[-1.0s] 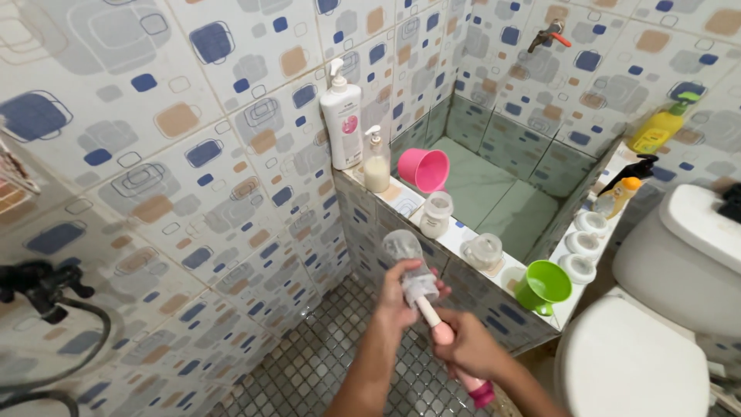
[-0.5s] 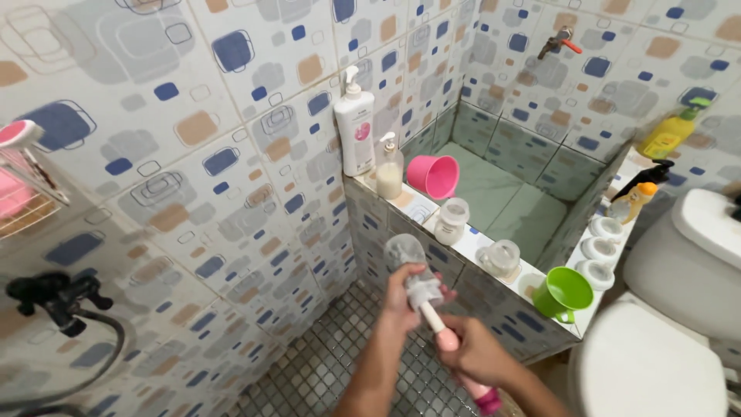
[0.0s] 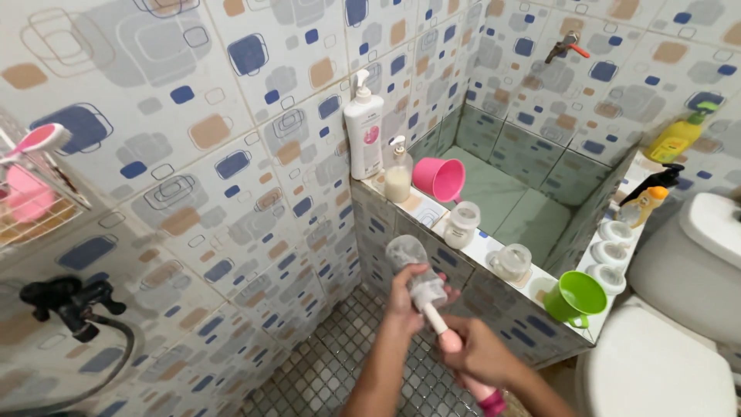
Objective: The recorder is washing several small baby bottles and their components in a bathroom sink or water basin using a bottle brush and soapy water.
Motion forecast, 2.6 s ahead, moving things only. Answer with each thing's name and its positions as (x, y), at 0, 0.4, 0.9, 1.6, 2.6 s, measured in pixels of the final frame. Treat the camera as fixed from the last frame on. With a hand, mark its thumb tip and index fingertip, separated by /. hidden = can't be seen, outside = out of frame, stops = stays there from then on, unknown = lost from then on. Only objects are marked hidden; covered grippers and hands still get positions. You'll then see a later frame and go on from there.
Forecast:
clear baby bottle: (416, 270) (416, 268) (410, 268) (390, 262) (420, 268)
pink-handled bottle brush: (449, 339) (450, 335) (448, 333) (443, 356) (449, 341)
left hand: (415, 266)/(427, 269) (419, 265)/(428, 266) (415, 264)/(424, 265) (399, 259)/(413, 262) (423, 266)/(436, 268)
right hand: (444, 362)/(436, 348) (449, 352)/(434, 321) (439, 345)/(437, 324) (443, 382)/(440, 369) (447, 364)/(449, 354)

